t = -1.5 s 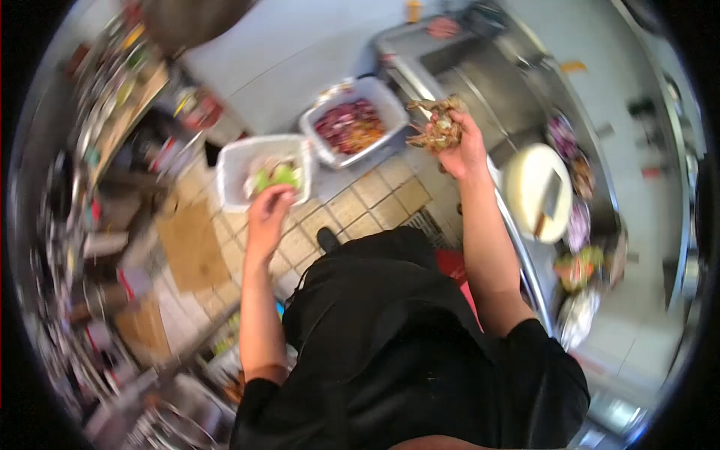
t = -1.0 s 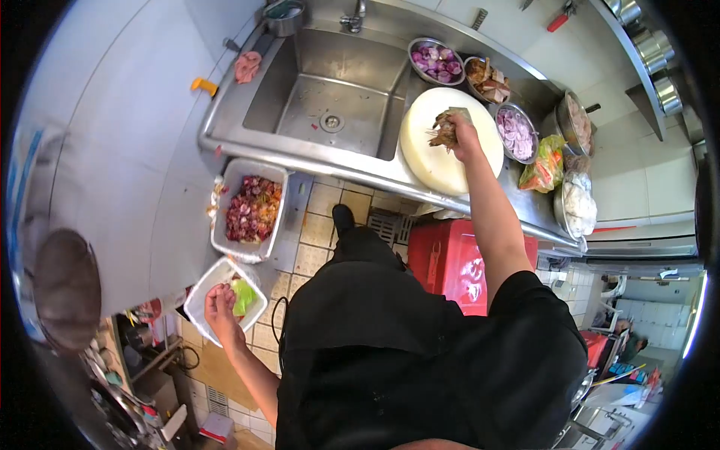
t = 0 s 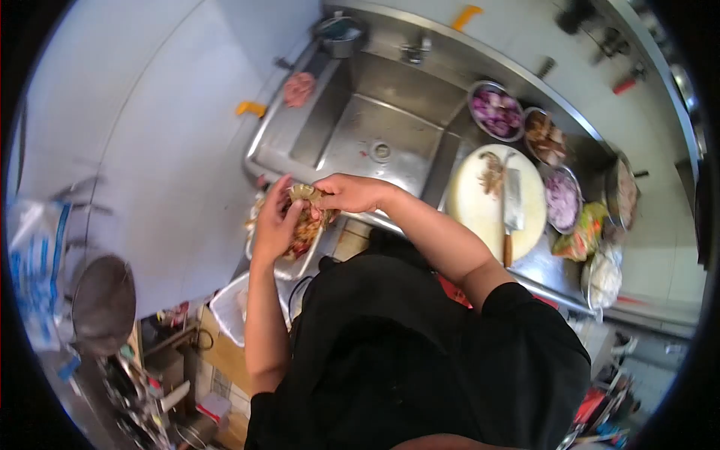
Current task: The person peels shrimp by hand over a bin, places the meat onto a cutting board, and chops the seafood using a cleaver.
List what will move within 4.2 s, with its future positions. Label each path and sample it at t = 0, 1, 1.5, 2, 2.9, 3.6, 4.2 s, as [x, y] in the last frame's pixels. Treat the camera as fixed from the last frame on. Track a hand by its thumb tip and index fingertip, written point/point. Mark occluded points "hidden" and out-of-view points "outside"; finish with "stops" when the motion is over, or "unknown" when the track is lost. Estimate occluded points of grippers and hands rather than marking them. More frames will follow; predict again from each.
raw shrimp: [305, 193] [225, 231] [234, 242] [239, 224] [231, 215] [214, 225] [222, 230]
left hand: [298, 198]/[290, 176] [215, 243]/[210, 237] [237, 229]/[237, 238] [243, 212]/[244, 213] [238, 218]/[233, 213] [204, 228]/[204, 225] [224, 235]/[221, 228]
right hand: [315, 206]/[313, 209] [250, 216]/[246, 205] [246, 236]/[247, 228] [255, 219]/[256, 214] [241, 209]/[242, 211] [246, 206]/[247, 209] [234, 227]/[243, 228]

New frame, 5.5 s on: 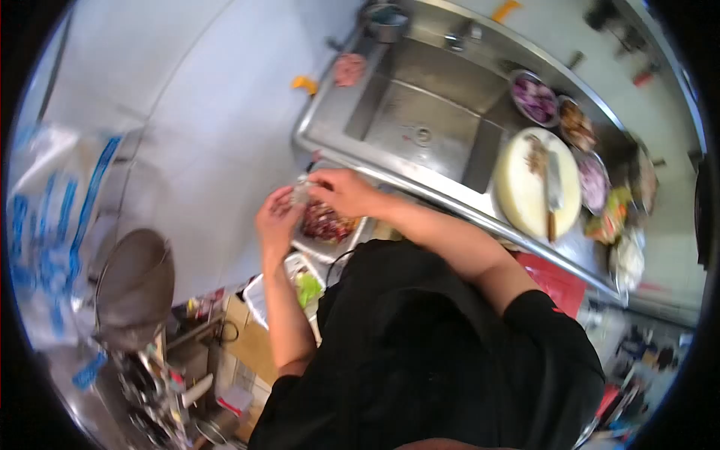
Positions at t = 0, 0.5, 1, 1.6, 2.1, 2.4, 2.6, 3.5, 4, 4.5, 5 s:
raw shrimp: [302, 190] [483, 140] [535, 158] [520, 169] stops
raw shrimp: [533, 147] [533, 147] [533, 147] [530, 141] [527, 134] [405, 145] [355, 161] [285, 207] [292, 206] [296, 195] [285, 195]
left hand: [296, 201]/[289, 187] [279, 204]/[275, 194] [288, 177]/[278, 168] [313, 179]/[306, 171] [327, 187]/[321, 177] [383, 151]/[373, 132] [357, 163]/[347, 146] [287, 208]/[279, 196] [280, 208]/[279, 196] [289, 200]/[281, 193] [272, 203]/[265, 198]
right hand: [308, 191]/[307, 183] [494, 145]/[489, 145] [542, 164]/[538, 163] [538, 147]/[544, 151] [535, 137]/[543, 132] [424, 136]/[421, 125] [366, 158]/[358, 148] [290, 202]/[290, 194] [290, 192]/[292, 195] [307, 174]/[308, 175] [306, 176]/[299, 176]

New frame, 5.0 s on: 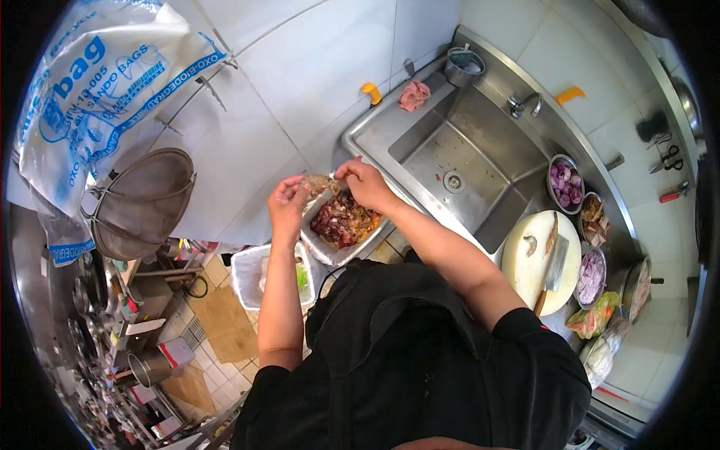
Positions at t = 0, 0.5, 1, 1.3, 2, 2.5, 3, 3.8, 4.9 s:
raw shrimp: [319, 182] [324, 186] [318, 194] [318, 186] [323, 174] [310, 185] [342, 190] [540, 235] [539, 230]
raw shrimp: [552, 237] [552, 237] [552, 237] [552, 237] [552, 237] [552, 237] [552, 237] [552, 234] [375, 161]
left hand: [307, 183]/[302, 176] [314, 192]/[308, 181] [292, 204]/[290, 192] [279, 201]/[274, 191] [316, 176]/[311, 171] [302, 181]/[304, 174] [346, 188]/[347, 175] [541, 236]/[546, 228] [381, 159]/[378, 148]
right hand: [347, 173]/[340, 171] [329, 180]/[334, 186] [321, 191]/[332, 199] [326, 185]/[332, 179] [330, 177]/[331, 172] [342, 178]/[342, 171] [464, 200]/[464, 195] [557, 244]/[561, 248] [399, 164]/[399, 168]

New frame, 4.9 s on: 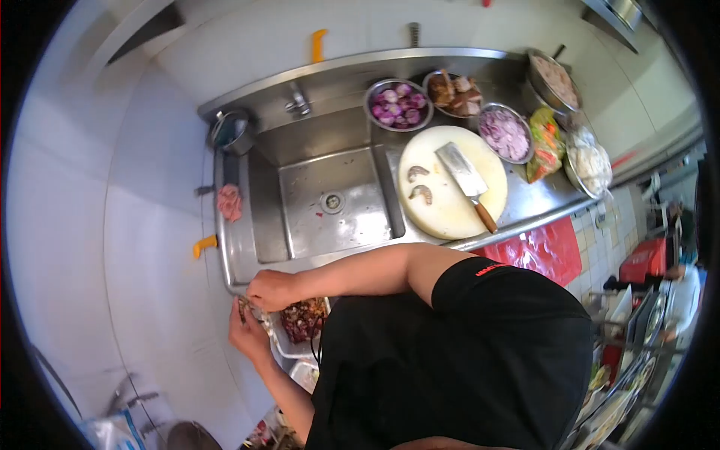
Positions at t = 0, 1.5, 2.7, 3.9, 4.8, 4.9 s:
raw shrimp: [246, 306] [215, 344] [219, 341] [221, 336] [217, 332] [219, 330]
left hand: [246, 305]/[237, 298] [214, 344]/[205, 338] [217, 341]/[207, 335] [219, 336]/[209, 330] [225, 334]/[210, 327] [225, 333]/[212, 325]
right hand: [255, 298]/[260, 297] [216, 329]/[208, 333] [203, 310]/[195, 325] [218, 330]/[195, 333] [219, 330]/[208, 321] [220, 331]/[204, 321]

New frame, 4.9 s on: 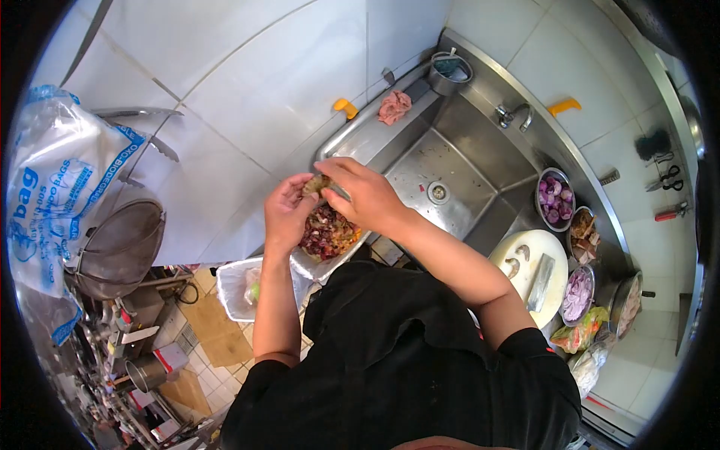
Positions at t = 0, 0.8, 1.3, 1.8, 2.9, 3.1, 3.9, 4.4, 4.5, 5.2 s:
raw shrimp: [316, 183] [301, 201] [299, 205] [280, 215] [299, 215] [300, 215] [320, 200] [463, 234] [501, 266] [527, 255]
left hand: [314, 190]/[309, 171] [288, 222]/[285, 211] [291, 217]/[282, 216] [265, 226]/[259, 220] [285, 236]/[277, 226] [284, 239]/[276, 227] [253, 227]/[243, 220] [423, 206]/[428, 186] [437, 187]/[442, 172] [498, 116]/[492, 110]
right hand: [328, 188]/[324, 164] [298, 205]/[296, 203] [296, 203]/[293, 208] [307, 196]/[306, 197] [304, 217]/[319, 220] [305, 218]/[321, 222] [315, 213]/[312, 195] [471, 235]/[475, 226] [502, 267]/[511, 260] [534, 266]/[542, 254]

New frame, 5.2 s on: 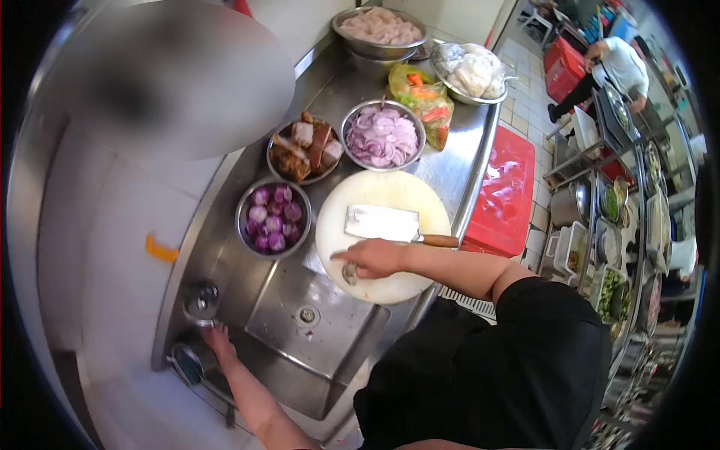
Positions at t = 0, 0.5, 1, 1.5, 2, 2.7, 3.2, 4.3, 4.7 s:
raw shrimp: [350, 273] [343, 278] hidden hidden hidden hidden [384, 230] stops
raw shrimp: [340, 258] [344, 276] hidden hidden hidden hidden [376, 223] stops
raw shrimp: [347, 264] [343, 276] hidden hidden hidden [376, 208] [384, 226] stops
left hand: [209, 317]/[205, 315] [195, 298]/[200, 296] [223, 308]/[237, 299] [229, 315]/[235, 304] [195, 311]/[197, 302] [201, 300]/[197, 295] [236, 348]/[229, 346] [264, 385]/[262, 382] [272, 381]/[271, 378]
right hand: [358, 270]/[340, 258] [349, 284]/[342, 271] [234, 319]/[233, 317] [230, 319]/[227, 315] [227, 319]/[246, 326] [377, 209]/[377, 196] unknown

